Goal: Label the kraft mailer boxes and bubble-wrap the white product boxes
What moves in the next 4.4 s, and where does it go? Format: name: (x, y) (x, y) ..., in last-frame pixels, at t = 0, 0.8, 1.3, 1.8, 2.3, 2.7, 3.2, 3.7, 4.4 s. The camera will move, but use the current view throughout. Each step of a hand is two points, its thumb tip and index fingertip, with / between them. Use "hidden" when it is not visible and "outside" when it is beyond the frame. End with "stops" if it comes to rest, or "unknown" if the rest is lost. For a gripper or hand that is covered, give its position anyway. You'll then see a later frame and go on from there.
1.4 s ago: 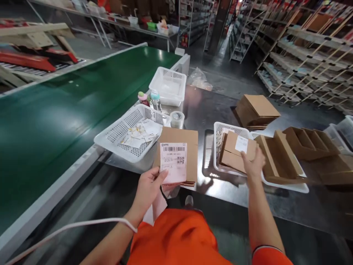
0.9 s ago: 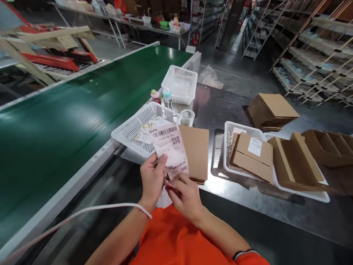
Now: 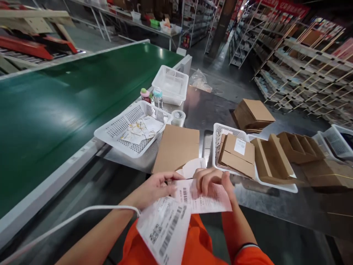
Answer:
strip of shipping labels: (174, 213) (149, 198) (133, 204) (96, 204) (122, 195) (130, 179) (171, 186) (175, 180) (162, 196)
torn-off white label: hidden (202, 149) (158, 146) (138, 140) stops
left hand: (179, 189)/(181, 181) (149, 172)/(145, 179) (126, 178)/(132, 187) (81, 191)/(83, 200) (112, 180)/(118, 182) (133, 191)/(132, 172) (172, 193)/(171, 195) (173, 194)/(172, 194) (148, 194)/(154, 196)
right hand: (227, 171)/(208, 198) (202, 149)/(201, 155) (159, 152)/(157, 147) (127, 145)/(131, 142) (129, 178)/(129, 173) (141, 183)/(142, 184) (177, 166)/(177, 169) (182, 142)/(183, 143) (174, 157)/(175, 146)

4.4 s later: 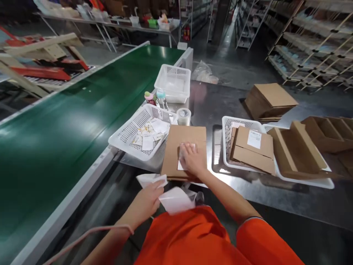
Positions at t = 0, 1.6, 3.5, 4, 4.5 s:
strip of shipping labels: (172, 197) (169, 174) hidden (200, 202) (177, 200)
flat kraft mailer box: (185, 152) hidden (256, 149) stops
left hand: (158, 197)/(165, 198) (156, 174)/(161, 173) unknown

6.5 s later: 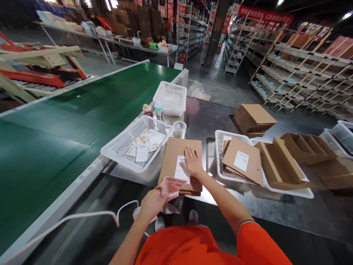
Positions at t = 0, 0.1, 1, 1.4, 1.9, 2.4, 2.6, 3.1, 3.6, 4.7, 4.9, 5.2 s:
strip of shipping labels: (172, 188) (172, 186) (197, 192) (190, 200) (179, 196) (167, 185) (169, 183) (175, 176) (200, 191) (181, 210) (168, 187) (172, 183)
flat kraft mailer box: (181, 165) (181, 165) (246, 161) (245, 163) (245, 163) (245, 163) (245, 163) (245, 163) hidden hidden hidden hidden
flat kraft mailer box: hidden hidden (182, 166) (182, 166) (182, 166) (182, 166) (182, 166) (187, 164) (248, 163) stops
left hand: (166, 194)/(166, 198) (165, 194)/(166, 198) (196, 201)/(195, 209) (185, 203)/(178, 190) (180, 204)/(172, 213) (167, 190)/(167, 196) (166, 192)/(166, 196) (176, 184)/(174, 189) (199, 201)/(197, 209) (171, 219)/(170, 224) (162, 190)/(165, 194) (163, 191)/(165, 195)
right hand: (178, 169)/(181, 156) (177, 175)/(176, 161) (256, 169)/(265, 168) (193, 188)/(190, 189) (185, 155)/(185, 157) (176, 169)/(178, 157) (177, 173)/(178, 159) (194, 177)/(202, 172) (258, 168)/(265, 168) (182, 164)/(184, 156) (172, 177)/(169, 164) (174, 193)/(170, 179)

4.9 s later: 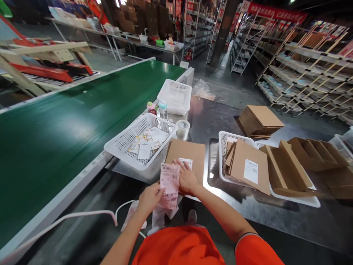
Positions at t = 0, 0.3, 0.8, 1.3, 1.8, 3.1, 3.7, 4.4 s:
strip of shipping labels: (169, 186) (174, 183) (187, 177) (204, 194) (180, 192) (175, 191) (196, 195) (184, 199)
flat kraft mailer box: (185, 166) (186, 167) (194, 163) (251, 167) (251, 167) (251, 167) hidden hidden
flat kraft mailer box: hidden hidden hidden (186, 168) (186, 168) (185, 166) (251, 167) (250, 167)
left hand: (164, 189)/(166, 193) (165, 190)/(167, 194) (183, 189)/(183, 192) (200, 205)/(199, 212) (184, 187)/(181, 192) (165, 190)/(171, 191) (187, 190)/(191, 193) (181, 199)/(179, 203)
right hand: (174, 176)/(172, 163) (176, 192)/(172, 179) (205, 177)/(213, 170) (239, 172)/(238, 167) (187, 179)/(185, 181) (196, 184)/(204, 177) (249, 174)/(256, 169) (186, 199)/(193, 198)

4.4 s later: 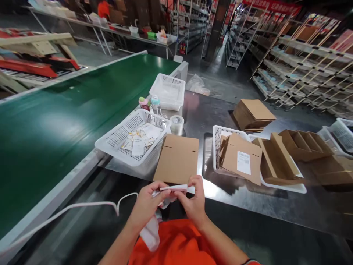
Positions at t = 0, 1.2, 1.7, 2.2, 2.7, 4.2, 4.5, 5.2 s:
strip of shipping labels: (175, 190) (166, 176) (169, 169) (193, 180) (188, 191) (168, 168) (177, 167) (188, 185)
flat kraft mailer box: (178, 160) (178, 160) (180, 158) (239, 150) (246, 160) (246, 160) (246, 160) hidden
flat kraft mailer box: hidden hidden hidden (181, 160) (181, 160) (181, 160) (185, 158) (245, 159)
left hand: (171, 189)/(170, 194) (161, 182)/(160, 186) (164, 178)/(163, 181) (188, 191)/(188, 192) (183, 196)/(184, 186) (162, 174)/(164, 177) (172, 176)/(173, 178) (183, 194)/(184, 196)
right hand: (176, 189)/(185, 189) (173, 165)/(172, 153) (190, 174)/(199, 166) (251, 166)/(258, 166) (192, 175)/(192, 176) (183, 173)/(190, 160) (193, 168)/(201, 164) (192, 170)/(192, 169)

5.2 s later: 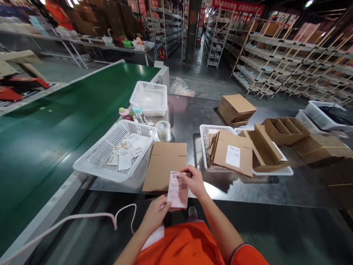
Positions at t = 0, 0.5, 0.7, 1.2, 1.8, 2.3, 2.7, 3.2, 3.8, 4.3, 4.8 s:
strip of shipping labels: (178, 190) (162, 188) (164, 199) (156, 179) (162, 175) (175, 180) (172, 190) (165, 189) (153, 178) (157, 175) (177, 178)
flat kraft mailer box: (165, 166) (165, 166) (165, 166) (165, 166) (171, 163) (234, 151) (234, 152) (234, 152) (234, 152) (234, 152) hidden
flat kraft mailer box: hidden hidden hidden hidden hidden (167, 164) (167, 164) (167, 164) (167, 164) (167, 164) (234, 144)
left hand: (172, 200)/(176, 202) (162, 187)/(158, 195) (164, 212)/(161, 218) (150, 185)/(152, 189) (157, 181)/(159, 183) (171, 188)/(170, 196) (165, 194)/(162, 184) (162, 186)/(158, 196) (149, 182)/(152, 185) (153, 180)/(157, 180) (173, 188)/(175, 191)
right hand: (179, 174)/(179, 172) (168, 163)/(168, 165) (170, 156)/(170, 157) (164, 168)/(168, 156) (180, 171)/(188, 165) (243, 156)/(252, 154) (172, 177)/(172, 178) (170, 160)/(170, 161) (161, 169)/(162, 157) (179, 175)/(189, 166) (243, 156)/(253, 153)

